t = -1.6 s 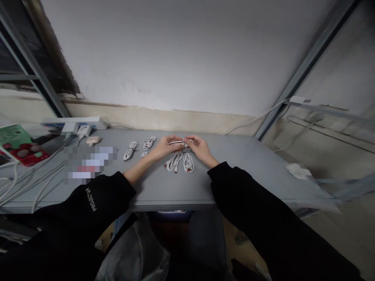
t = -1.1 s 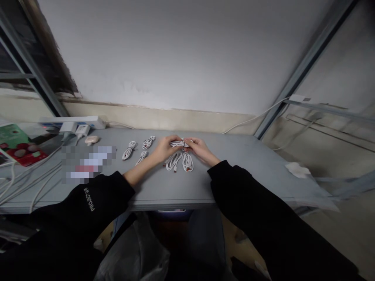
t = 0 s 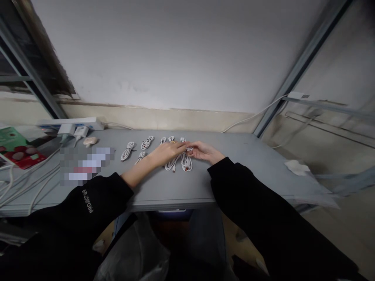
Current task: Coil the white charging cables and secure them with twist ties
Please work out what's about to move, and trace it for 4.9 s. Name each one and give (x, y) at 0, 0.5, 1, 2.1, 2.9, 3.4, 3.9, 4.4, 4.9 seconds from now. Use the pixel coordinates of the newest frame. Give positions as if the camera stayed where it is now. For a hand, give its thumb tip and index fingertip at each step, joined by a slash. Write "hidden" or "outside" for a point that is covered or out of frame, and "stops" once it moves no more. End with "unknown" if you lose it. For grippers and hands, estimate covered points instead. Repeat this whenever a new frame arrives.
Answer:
coiled white charging cable: (185, 148) (177, 144) (161, 154) stops
coiled white charging cable: (172, 163) (172, 163) (172, 163) (172, 163) (176, 150) (176, 145) (180, 149) stops
left hand: (180, 151)/(185, 149) (184, 147)/(181, 144) (168, 147)/(167, 147) (178, 146)/(170, 151) (177, 153)/(178, 147) (179, 146)/(177, 144) (179, 150)/(178, 153) (184, 151)/(184, 151) (190, 150)/(183, 157)
right hand: (183, 146)/(182, 144) (181, 141)/(181, 140) (183, 144)/(182, 145) (180, 154)/(176, 153) (179, 151)/(176, 146) (184, 143)/(180, 141) (179, 147)/(177, 145) (183, 144)/(182, 145) (188, 136)/(186, 139)

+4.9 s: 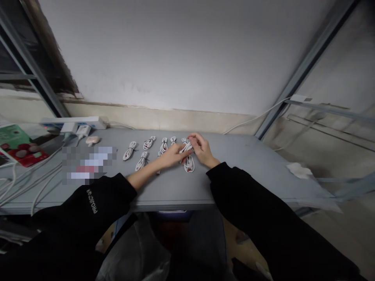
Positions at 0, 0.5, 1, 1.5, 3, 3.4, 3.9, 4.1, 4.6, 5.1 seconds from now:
coiled white charging cable: (185, 148) (175, 138) (175, 138) (181, 145) (179, 140) stops
black twist tie: hidden (195, 149) (194, 144) (190, 130) (185, 142) (183, 144) (188, 136) (184, 138) (181, 140) (180, 141)
left hand: (193, 151)/(186, 158) (180, 135)/(176, 147) (180, 136)/(176, 147) (185, 147)/(182, 153) (183, 143)/(178, 149) (182, 144)/(176, 148) (186, 143)/(176, 151) (186, 144)/(181, 153) (181, 135)/(182, 146) (181, 136)/(181, 145)
right hand: (191, 137)/(188, 140) (196, 148)/(198, 147) (198, 146)/(198, 146) (196, 136)/(195, 136) (186, 144)/(187, 144) (184, 146)/(183, 147) (190, 141)/(189, 142) (187, 142)/(186, 143) (184, 143)/(184, 145) (183, 145)/(182, 146)

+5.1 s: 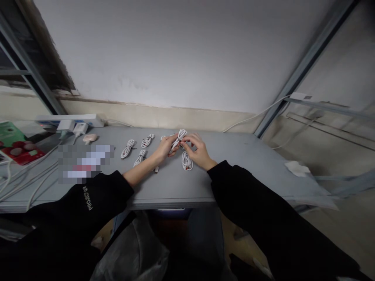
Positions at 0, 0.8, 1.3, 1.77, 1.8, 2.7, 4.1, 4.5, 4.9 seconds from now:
left hand: (180, 134)/(180, 143) (181, 137)/(177, 142) (184, 140)/(179, 141) (184, 141)/(183, 138) (184, 141)/(183, 137) (185, 142)/(185, 139) (184, 143)/(182, 145) (183, 145)/(182, 146) (182, 145)/(182, 146)
right hand: (182, 143)/(181, 144) (179, 142)/(179, 142) (189, 133)/(186, 139) (185, 135)/(183, 139) (185, 136)/(183, 139) (185, 134)/(185, 139) (183, 141)/(184, 143) stops

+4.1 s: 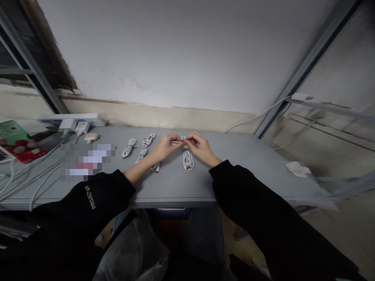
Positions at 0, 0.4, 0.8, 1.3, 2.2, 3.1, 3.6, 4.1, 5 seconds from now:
left hand: (185, 142)/(183, 145) (184, 144)/(183, 146) (183, 145)/(182, 145) (183, 145)/(187, 140) (186, 143)/(185, 142) (185, 141)/(185, 136) (184, 145)/(187, 149) (186, 145)/(189, 148) (185, 139)/(179, 137)
right hand: (184, 140)/(185, 143) (183, 142)/(184, 144) (184, 143)/(184, 146) (186, 141)/(184, 143) (189, 138)/(187, 141) (186, 138)/(189, 142) (185, 141)/(189, 143) (186, 143)/(193, 144) (184, 136)/(187, 146)

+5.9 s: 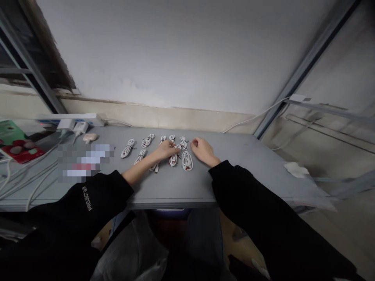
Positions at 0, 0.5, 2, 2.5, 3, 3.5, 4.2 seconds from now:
coiled white charging cable: (175, 155) (173, 159) (168, 164) stops
coiled white charging cable: (187, 161) (187, 161) (193, 163) (190, 154) (185, 147) (185, 147) (184, 152)
left hand: (179, 152)/(178, 152) (176, 154)/(173, 152) (178, 145)/(178, 144) (187, 150)/(187, 140) (190, 152)/(192, 151) (186, 151)/(185, 154) (182, 154)/(180, 158)
right hand: (191, 143)/(192, 145) (187, 146)/(192, 150) (186, 155)/(187, 153) (187, 145)/(189, 144) (190, 143)/(190, 142) (185, 147)/(189, 146) (181, 149)/(180, 152)

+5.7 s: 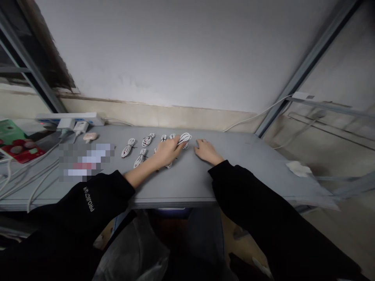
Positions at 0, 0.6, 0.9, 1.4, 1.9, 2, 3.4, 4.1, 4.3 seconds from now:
coiled white charging cable: (183, 140) (182, 141) (183, 141) (182, 141) (182, 141) (182, 140) (182, 140) (189, 145) (189, 145)
black twist tie: hidden hidden (194, 148) (193, 148) (193, 149) (194, 148) (194, 137) (189, 137) (187, 138)
left hand: (185, 142)/(181, 145) (185, 143)/(180, 147) (185, 144)/(180, 147) (184, 144)/(179, 146) (184, 143)/(179, 147) (184, 143)/(179, 147) (185, 143)/(180, 146) (190, 150)/(192, 146) (190, 151)/(193, 144)
right hand: (195, 146)/(195, 143) (194, 148)/(197, 145) (194, 148)/(194, 145) (197, 150)/(192, 147) (198, 149)/(197, 149) (200, 150)/(197, 149) (196, 144)/(192, 138) (186, 136)/(187, 140) (186, 139)/(185, 140)

